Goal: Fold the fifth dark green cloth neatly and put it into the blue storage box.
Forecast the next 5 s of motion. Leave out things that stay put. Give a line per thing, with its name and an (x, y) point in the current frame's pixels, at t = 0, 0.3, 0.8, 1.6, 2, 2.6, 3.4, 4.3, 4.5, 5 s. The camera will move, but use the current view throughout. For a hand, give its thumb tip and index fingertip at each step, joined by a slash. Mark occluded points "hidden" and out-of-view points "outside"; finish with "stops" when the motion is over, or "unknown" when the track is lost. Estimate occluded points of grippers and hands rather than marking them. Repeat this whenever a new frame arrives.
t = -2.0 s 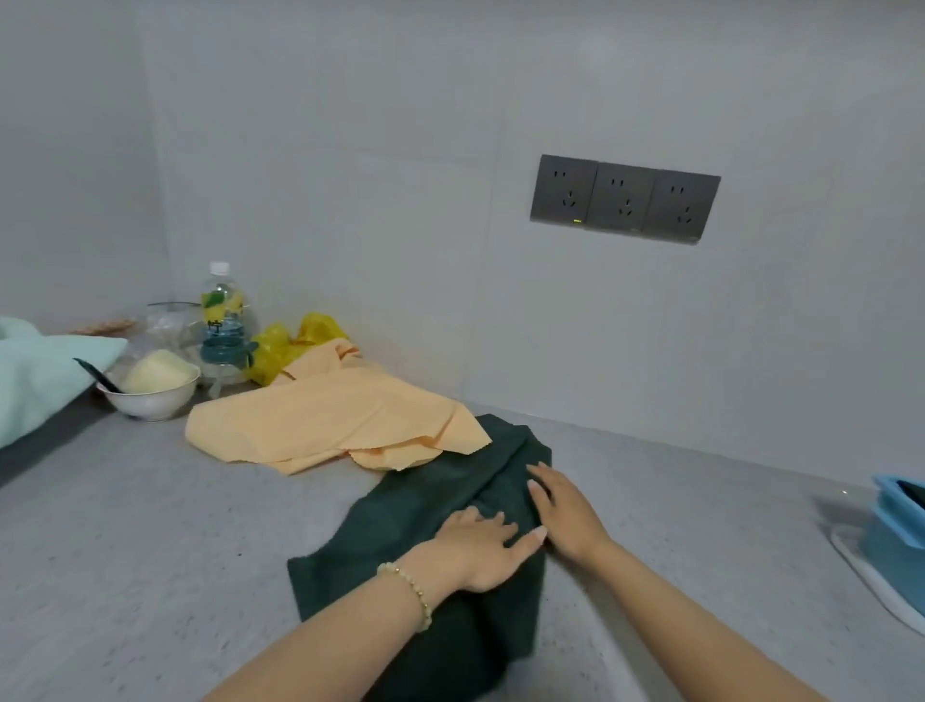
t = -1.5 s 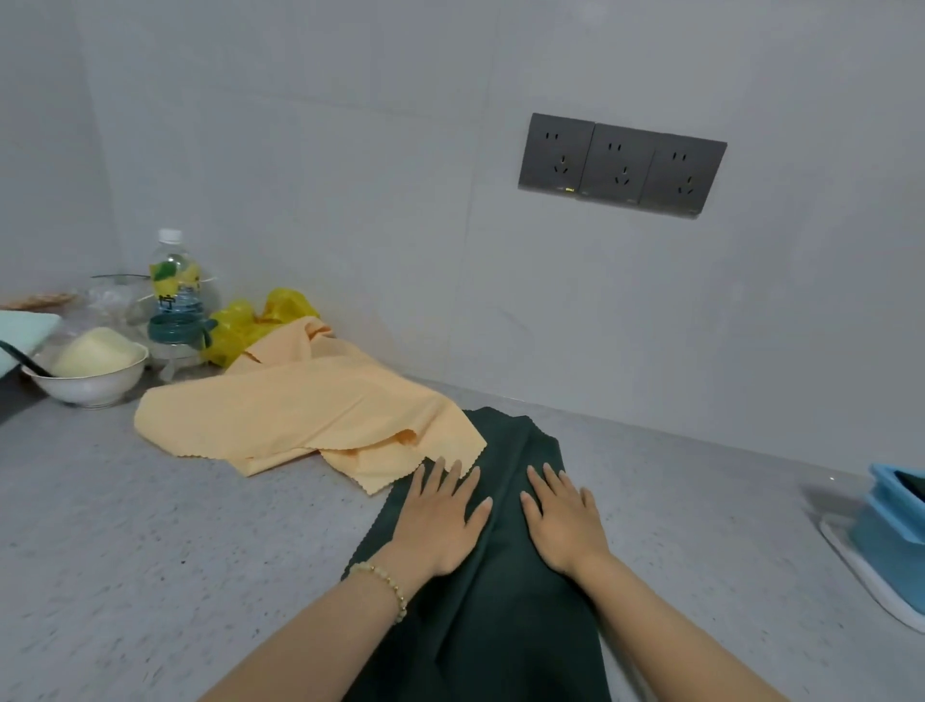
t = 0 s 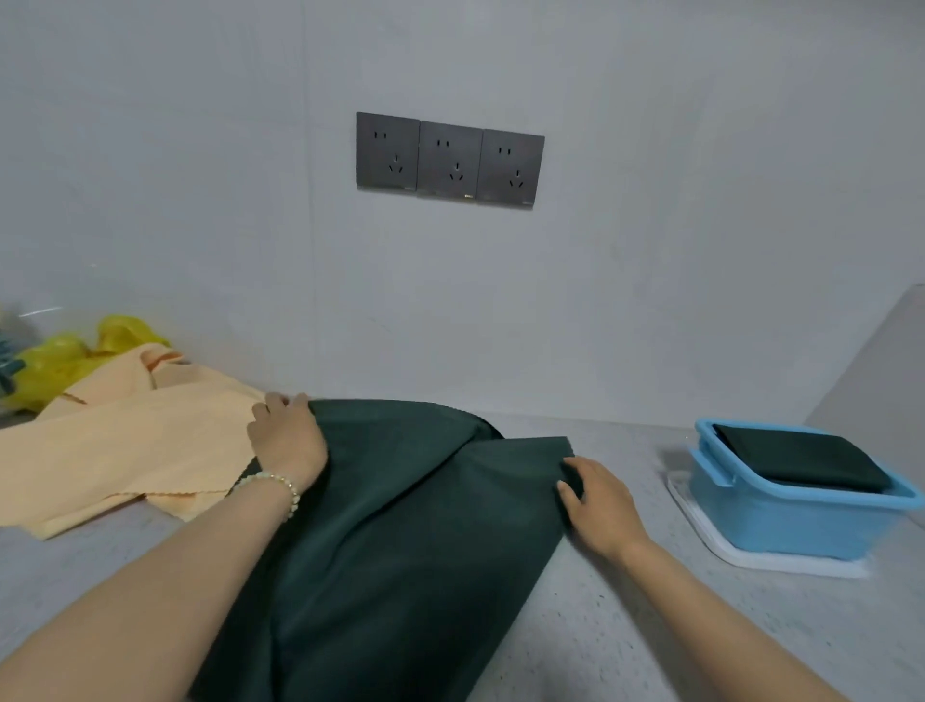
dark green cloth: (397, 543) (373, 555) (390, 574) (441, 527) (442, 560) (433, 592) (386, 563) (465, 652) (449, 671) (448, 661)
left hand: (307, 419)/(301, 400) (464, 497)/(450, 449) (447, 502)/(421, 460) (471, 395)/(477, 392) (486, 481)/(481, 445) (463, 645)/(467, 584) (407, 637)/(401, 569) outside/(424, 639) outside outside
right hand: (559, 478)/(565, 456) (545, 477)/(554, 486) (524, 464)/(538, 470) (602, 474)/(579, 425) (580, 526)/(582, 486) outside/(530, 666) outside/(433, 612) outside outside outside

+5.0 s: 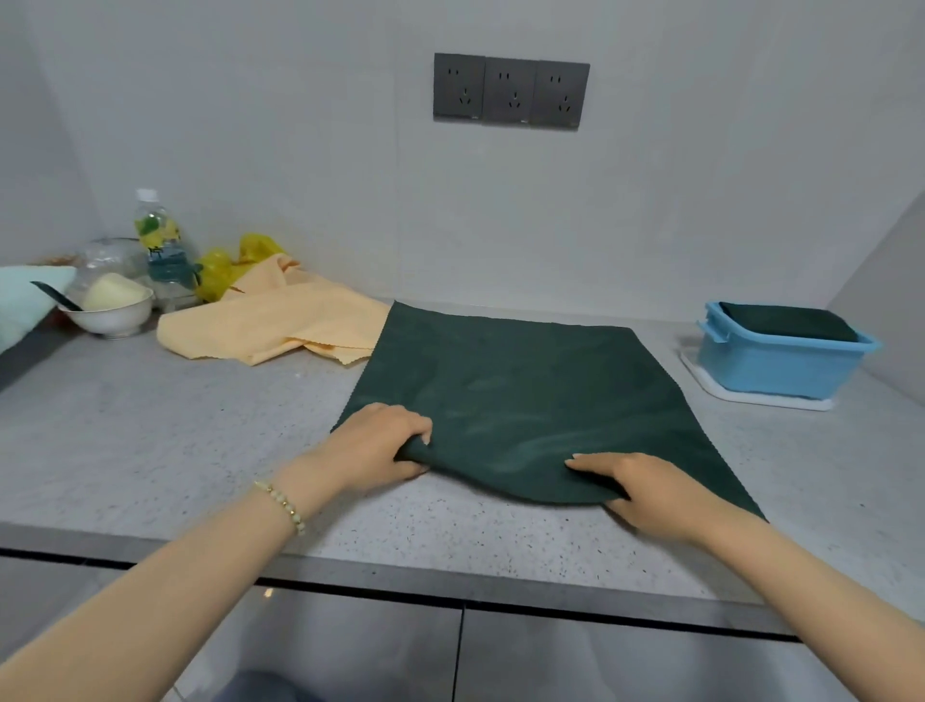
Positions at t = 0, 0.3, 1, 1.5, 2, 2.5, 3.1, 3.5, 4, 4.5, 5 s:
dark green cloth: (520, 405) (526, 420) (533, 413) (532, 411) (534, 401) (530, 407) (521, 407) (522, 412) (534, 411) stops
left hand: (427, 461)/(421, 452) (439, 469)/(434, 458) (442, 398)/(435, 400) (444, 391)/(433, 393) (514, 413)/(517, 389) (521, 429)/(513, 394) (527, 429)/(516, 399) (530, 429)/(523, 399) (526, 434)/(519, 399) (487, 431)/(481, 399) (468, 423)/(458, 391)
right hand: (605, 492)/(561, 455) (654, 508)/(696, 513) (621, 426)/(633, 424) (620, 412)/(627, 417) (535, 412)/(532, 389) (600, 441)/(617, 413) (646, 424)/(648, 409) (639, 419)/(646, 422) (554, 421)/(548, 396) (535, 438)/(540, 409) (613, 449)/(627, 419)

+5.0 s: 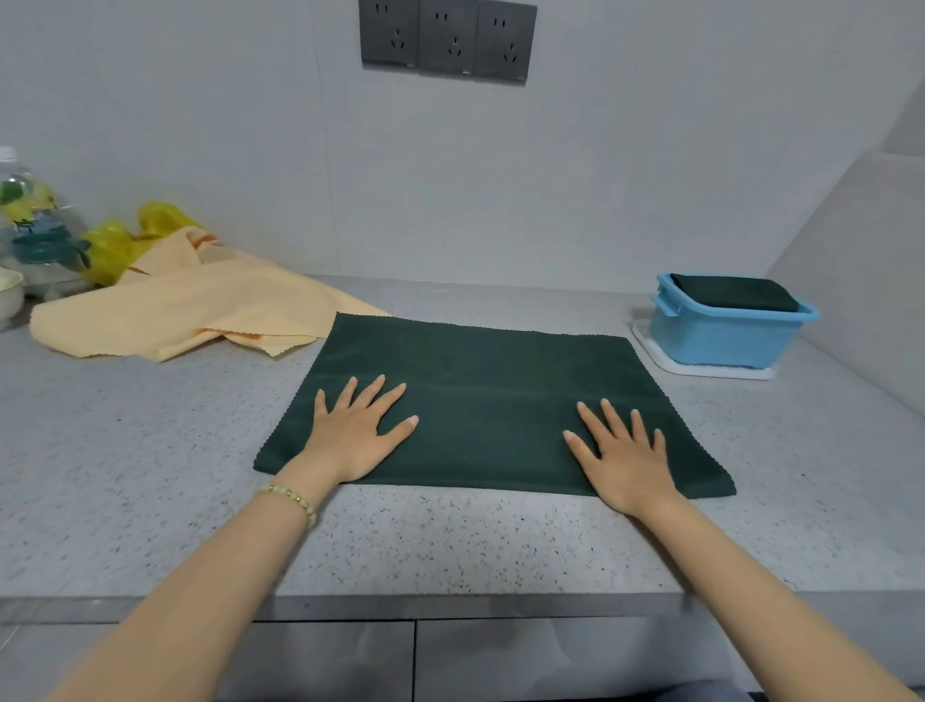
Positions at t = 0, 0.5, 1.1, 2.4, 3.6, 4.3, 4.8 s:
dark green cloth: (488, 402) (488, 407) (488, 411) (492, 432) (494, 438) stops
left hand: (415, 417)/(404, 381) (455, 368)/(447, 338) (437, 329)/(425, 321) (416, 460)/(431, 427) (470, 402)/(469, 375) (398, 395)/(385, 366) (482, 407)/(502, 385)
right hand: (568, 434)/(581, 401) (565, 379)/(569, 347) (544, 350)/(559, 339) (627, 490)/(614, 466) (487, 402)/(488, 376) (628, 413)/(651, 388) (514, 441)/(509, 406)

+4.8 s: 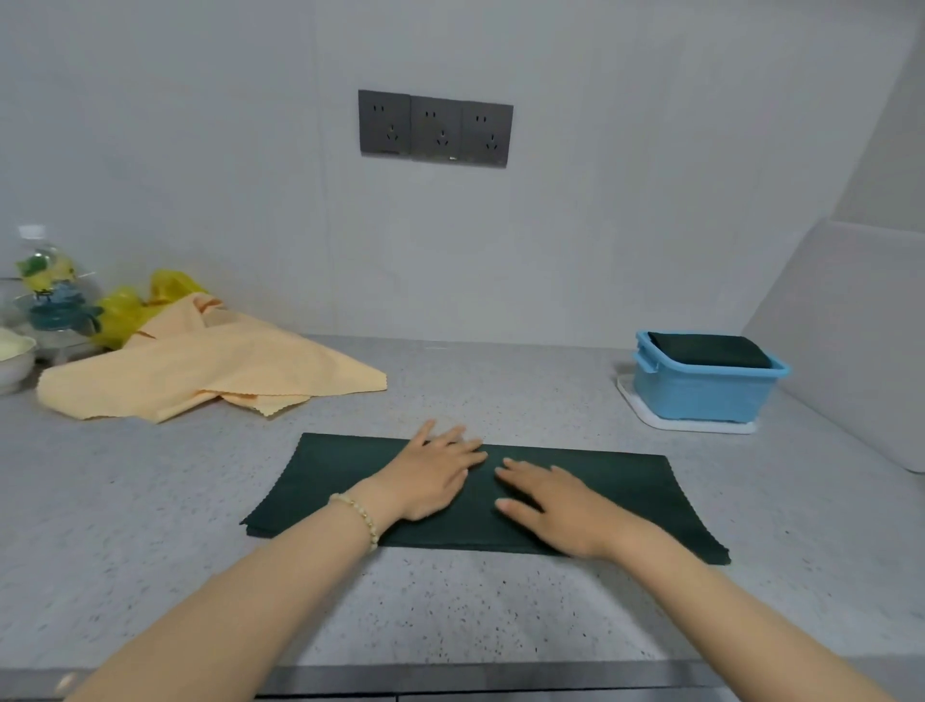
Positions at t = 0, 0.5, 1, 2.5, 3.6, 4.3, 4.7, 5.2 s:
dark green cloth: (484, 496) (466, 494) (497, 481) (487, 431) (485, 439) (486, 461) (486, 451) (490, 497)
left hand: (467, 465)/(487, 442) (439, 457)/(452, 439) (462, 478)/(459, 446) (438, 456)/(432, 488) (486, 468)/(465, 422) (450, 540)/(471, 467) (425, 488)/(478, 440) (434, 521)/(471, 481)
right hand: (497, 499)/(493, 463) (521, 473)/(512, 476) (546, 437)/(530, 447) (546, 449)/(554, 461) (505, 460)/(518, 424) (551, 535)/(539, 461) (532, 497)/(539, 480) (539, 537)/(550, 518)

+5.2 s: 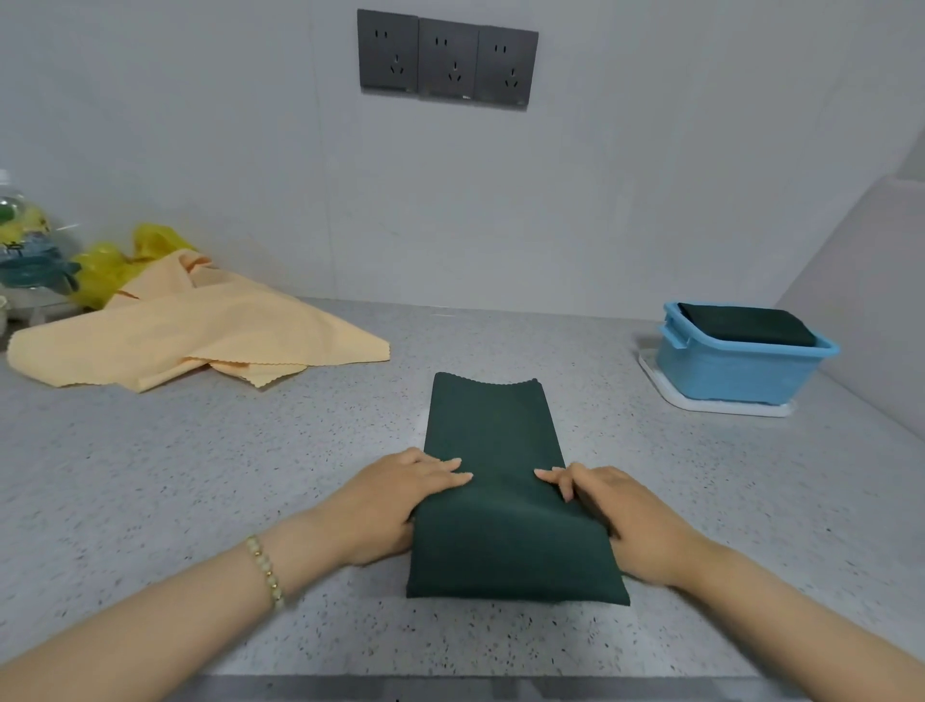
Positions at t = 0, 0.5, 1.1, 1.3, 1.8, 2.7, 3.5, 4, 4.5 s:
dark green cloth: (502, 485) (485, 422) (487, 424) (486, 423) (486, 425) (500, 483) (499, 453) (491, 444) (494, 443)
left hand: (439, 509)/(480, 466) (438, 428)/(419, 453) (442, 431)/(422, 458) (437, 390)/(412, 381) (464, 406)/(461, 378) (487, 529)/(486, 468) (443, 466)/(424, 481) (440, 448)/(417, 468) (455, 432)/(462, 396)
right hand: (555, 531)/(569, 511) (539, 432)/(557, 448) (546, 437)/(558, 447) (540, 406)/(552, 378) (485, 407)/(490, 380) (545, 537)/(528, 476) (557, 472)/(579, 488) (542, 440)/(553, 419) (475, 431)/(469, 404)

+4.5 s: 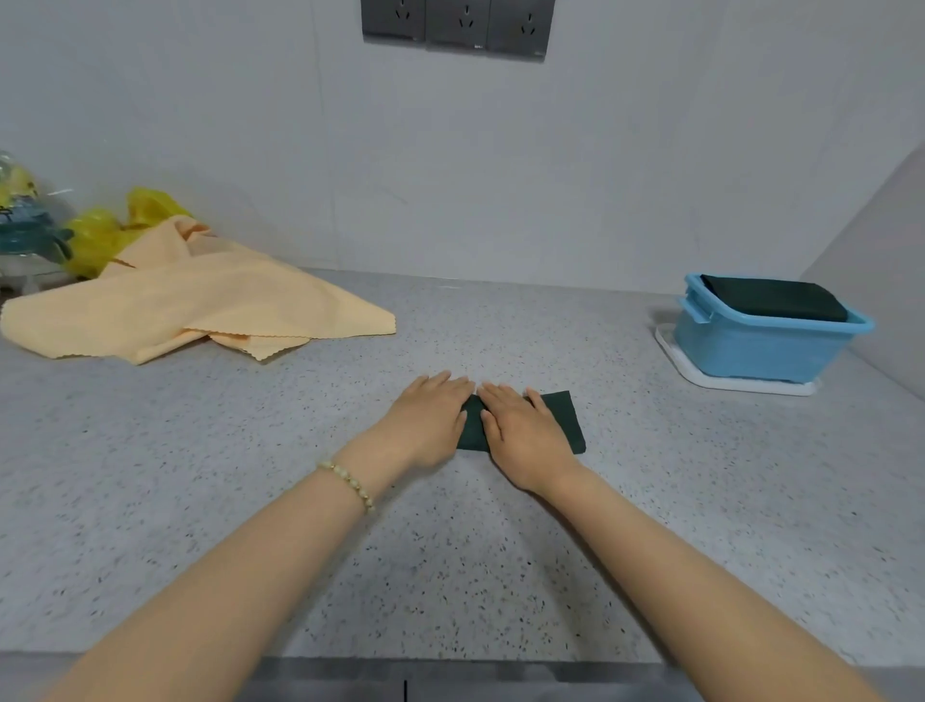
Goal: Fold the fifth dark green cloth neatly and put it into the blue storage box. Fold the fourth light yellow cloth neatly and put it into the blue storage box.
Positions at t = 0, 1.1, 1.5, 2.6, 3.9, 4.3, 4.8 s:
dark green cloth: (506, 421) (515, 420) (516, 397) (765, 292) stops
light yellow cloth: (192, 304) (192, 304) (192, 304) (192, 304) (192, 304) (222, 318) (374, 370)
left hand: (464, 408)/(472, 371) (471, 413)/(463, 380) (475, 394)/(461, 369) (716, 279)/(689, 269) (392, 317)/(364, 290) (343, 358)/(329, 338) (441, 380)/(429, 325)
right hand: (485, 407)/(479, 380) (588, 393)/(600, 423) (547, 388)/(543, 383) (817, 292)/(838, 285) (491, 309)/(495, 289) (375, 342)/(377, 311) (517, 374)/(511, 376)

